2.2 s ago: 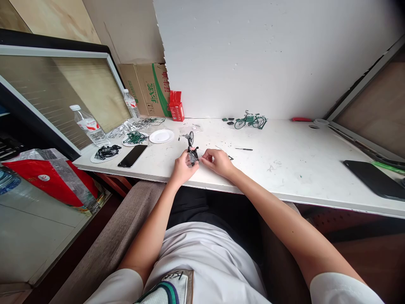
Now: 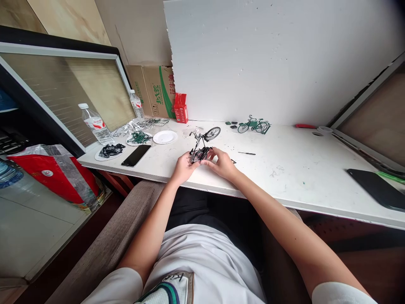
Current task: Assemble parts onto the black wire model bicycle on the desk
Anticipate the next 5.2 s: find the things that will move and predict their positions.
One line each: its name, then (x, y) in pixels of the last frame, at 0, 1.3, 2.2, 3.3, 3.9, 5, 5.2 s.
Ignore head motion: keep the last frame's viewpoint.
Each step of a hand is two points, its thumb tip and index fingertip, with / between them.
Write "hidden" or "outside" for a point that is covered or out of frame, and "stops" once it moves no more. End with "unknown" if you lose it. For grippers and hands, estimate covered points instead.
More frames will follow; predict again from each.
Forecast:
black wire model bicycle: (202, 145) (204, 170) (202, 170) (212, 154) (212, 156) stops
left hand: (203, 163)/(199, 155) (202, 158)/(203, 159) (202, 159)/(195, 152) (214, 144)/(212, 143) (211, 145)/(210, 145) stops
right hand: (201, 162)/(207, 156) (211, 158)/(206, 158) (204, 156)/(204, 151) (216, 142)/(216, 141) (216, 144)/(214, 147) (213, 144)/(213, 151) (213, 144)/(212, 150)

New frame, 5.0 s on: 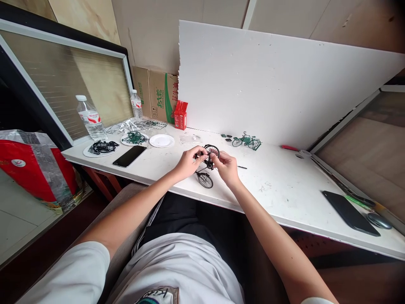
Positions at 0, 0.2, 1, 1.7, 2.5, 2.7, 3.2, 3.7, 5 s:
black wire model bicycle: (206, 166) (206, 166) (205, 163) (206, 160) (207, 156) (208, 156) (208, 157) (209, 157) (204, 161)
left hand: (207, 156)/(207, 155) (208, 155)/(207, 154) (206, 156)/(206, 155) (206, 154)/(201, 147) (208, 155)/(208, 145) (209, 158)/(207, 146) (209, 158)/(207, 152) stops
right hand: (211, 155)/(209, 160) (212, 154)/(209, 160) (206, 159)/(205, 150) (208, 157)/(208, 150) (210, 158)/(214, 152) (210, 158)/(214, 152) (210, 159)/(214, 152) (210, 160)/(213, 154) (208, 162)/(209, 156)

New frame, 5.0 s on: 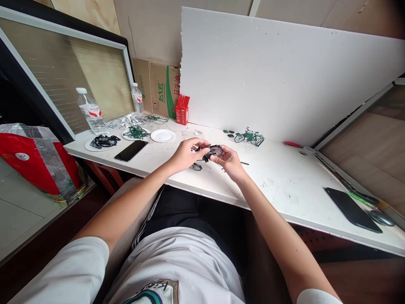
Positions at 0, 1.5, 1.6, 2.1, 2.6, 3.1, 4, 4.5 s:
black wire model bicycle: (206, 156) (198, 154) stops
left hand: (210, 149)/(210, 145) (203, 145)/(199, 140) (203, 145)/(199, 140) (204, 146)/(200, 141) (205, 147)/(201, 142) stops
right hand: (210, 157)/(211, 151) (220, 166)/(221, 167) (220, 165)/(220, 166) (221, 158)/(216, 158) (216, 157)/(215, 159) (214, 162)/(214, 163) (215, 161)/(212, 160) (218, 163)/(212, 161)

